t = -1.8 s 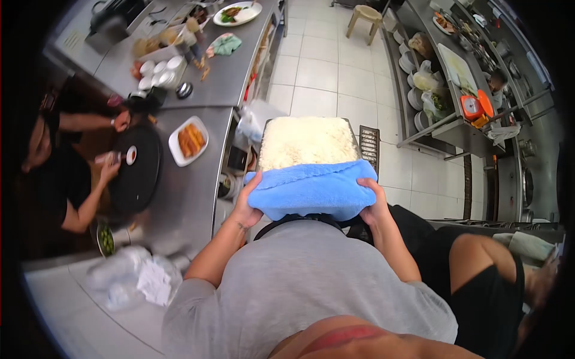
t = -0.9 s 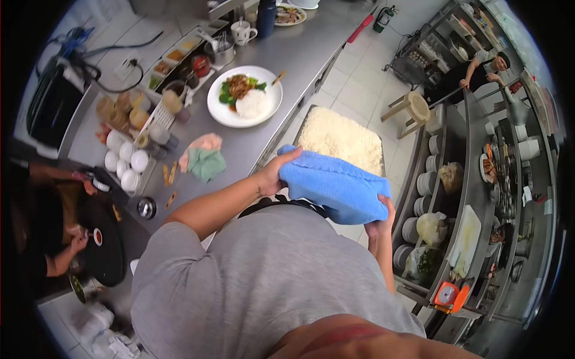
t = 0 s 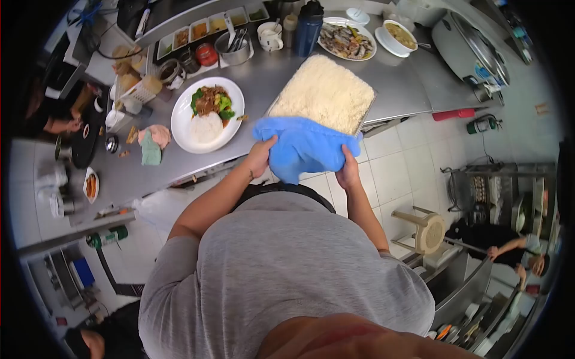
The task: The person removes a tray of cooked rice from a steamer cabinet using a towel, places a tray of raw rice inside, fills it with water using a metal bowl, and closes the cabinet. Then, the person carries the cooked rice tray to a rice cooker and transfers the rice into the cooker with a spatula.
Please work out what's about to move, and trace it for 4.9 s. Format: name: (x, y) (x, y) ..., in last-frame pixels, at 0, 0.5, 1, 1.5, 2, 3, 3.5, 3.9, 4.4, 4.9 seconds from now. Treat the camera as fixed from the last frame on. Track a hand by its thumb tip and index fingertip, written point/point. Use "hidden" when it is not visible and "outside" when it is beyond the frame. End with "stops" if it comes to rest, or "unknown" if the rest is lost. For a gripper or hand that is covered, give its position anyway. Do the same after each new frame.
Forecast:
blue towel: (305, 146) (392, 159) (411, 78) stops
small white dish of spring rolls: (91, 185) (91, 185) (91, 185) (91, 185) (91, 185) (91, 185) (89, 186) (76, 158) (78, 150) (78, 142)
left hand: (275, 134)/(284, 136) (379, 181)/(379, 166) (167, 170)/(172, 165) (96, 194)/(100, 190) (72, 185)/(73, 178) (77, 180)/(79, 179) (84, 197)/(86, 191) (74, 173)/(75, 170) (78, 163)/(79, 164) (108, 173)/(109, 166)
right hand: (346, 146)/(337, 142) (409, 160)/(399, 143) (288, 69)/(292, 57) (114, 160)/(110, 153) (131, 159)/(131, 156) (113, 180)/(117, 175) (105, 184)/(110, 180) (112, 182)/(117, 178) (120, 184)/(125, 180) (201, 147)/(206, 146)

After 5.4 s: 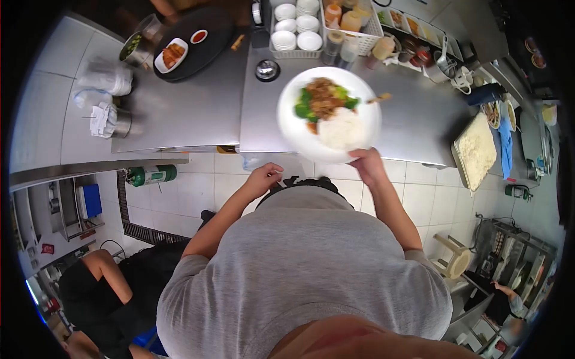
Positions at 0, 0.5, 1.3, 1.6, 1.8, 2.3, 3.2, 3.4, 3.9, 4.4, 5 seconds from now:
metal tray of cooked rice: (474, 151) (474, 151) (474, 151) (474, 151) (474, 151) (474, 151) (474, 151) (474, 151) (471, 158) (503, 176) (514, 173)
white plate of rice, meat and broccoli: (329, 115) (196, 116) (191, 110) (191, 110) (191, 110) (191, 110) (191, 110) (191, 110) (191, 110) hidden hidden
left hand: (280, 175)/(281, 171) (233, 179)/(234, 174) (372, 142)/(373, 134) (430, 157)/(440, 153) (469, 167)/(476, 165) (488, 156)/(487, 154) (481, 159)/(481, 150) (471, 164)/(462, 163) (459, 156)/(455, 157) (502, 161)/(500, 162) (514, 158)/(514, 160)
right hand: (351, 151)/(347, 140) (212, 137)/(214, 133) (413, 232)/(410, 226) (440, 225)/(437, 219) (453, 213)/(450, 207) (471, 224)/(468, 220) (502, 171)/(501, 167) (494, 142)/(490, 142) (492, 160)/(490, 159) (514, 186)/(514, 187) (523, 184)/(522, 183)

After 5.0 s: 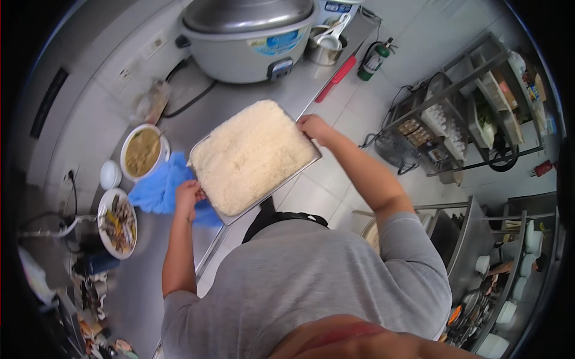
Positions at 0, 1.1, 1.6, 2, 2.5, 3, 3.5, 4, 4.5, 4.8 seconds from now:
metal tray of cooked rice: (253, 160) (246, 138) (245, 138) stops
short white rice paddle: hidden (340, 13) (262, 75) (251, 82) (249, 84) (247, 86) (245, 114) (250, 110) (254, 107) (248, 83)
left hand: (198, 184)/(202, 185) (211, 191)/(205, 196) (235, 193)/(220, 196) (245, 190)/(220, 191) (244, 187)/(209, 183) (251, 181)/(198, 178) stops
right hand: (297, 128)/(295, 129) (361, 15)/(357, 12) (275, 69)/(274, 69) (262, 80)/(263, 81) (259, 82)/(261, 84) (259, 88)/(259, 91) (264, 114)/(264, 112) (274, 91)/(276, 96) (266, 115)/(268, 117) (267, 90)/(269, 91)

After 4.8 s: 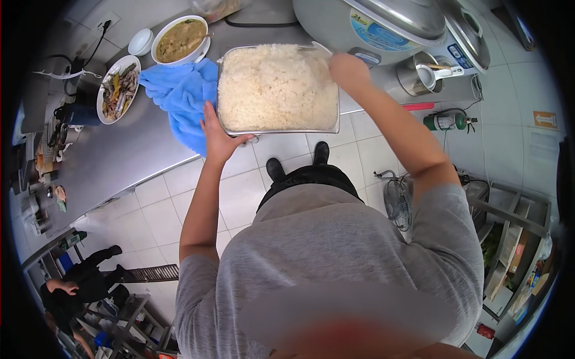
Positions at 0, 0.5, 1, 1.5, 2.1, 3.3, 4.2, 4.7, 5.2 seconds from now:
metal tray of cooked rice: (277, 89) (277, 89) (276, 89) (280, 89) (280, 89) (280, 89) (277, 92) (287, 105) (446, 42)
short white rice paddle: (322, 48) (316, 54) (291, 60) (393, 43) (417, 68) hidden hidden hidden hidden
smaller steel rice cooker lid: (468, 36) (468, 36) (468, 36) (468, 36) (468, 36) outside outside stops
right hand: (333, 68)/(335, 70) (331, 67)/(336, 69) (301, 83)/(304, 83) (410, 71)/(410, 72) (429, 73)/(428, 72) outside (345, 82)/(338, 81) (335, 77)/(334, 77) (462, 28)/(460, 28)

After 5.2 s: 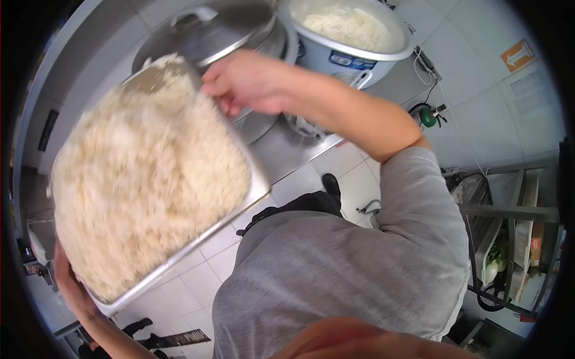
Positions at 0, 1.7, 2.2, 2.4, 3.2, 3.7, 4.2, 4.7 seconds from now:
metal tray of cooked rice: (153, 184) (358, 5) (339, 1) (339, 1) outside (303, 2) outside outside
long white spatula: (359, 82) (359, 82) (346, 94) (363, 77) outside outside outside outside
left hand: (62, 245)/(70, 225) outside (321, 127)/(315, 128) (322, 140)/(314, 137) outside outside outside outside
right hand: (204, 92)/(202, 96) (385, 87)/(381, 84) (352, 95)/(346, 92) (381, 74)/(374, 70) outside outside outside outside

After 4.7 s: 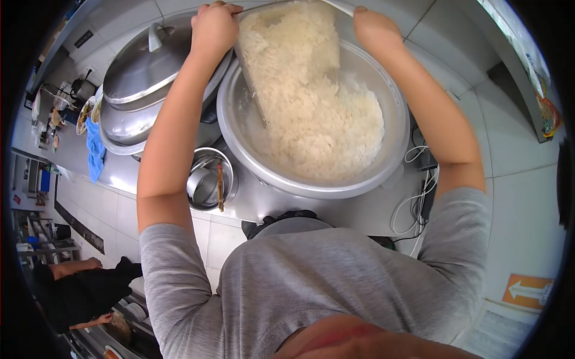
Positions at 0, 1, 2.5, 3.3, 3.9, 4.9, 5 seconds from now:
long white spatula: (346, 9) (302, 35) (331, 60) (339, 38) (344, 23) (349, 41) (339, 25)
left hand: (236, 14)/(235, 6) (216, 44)/(218, 30) (223, 39)/(216, 25) (221, 27)/(223, 28) (225, 34)/(220, 25) (212, 137)/(205, 116) (208, 145)/(201, 125)
right hand: (366, 22)/(363, 17) (314, 44)/(314, 42) (343, 72)/(343, 74) (340, 39)/(341, 40) (352, 25)/(352, 26) (350, 54)/(352, 55) (342, 39)/(343, 39)

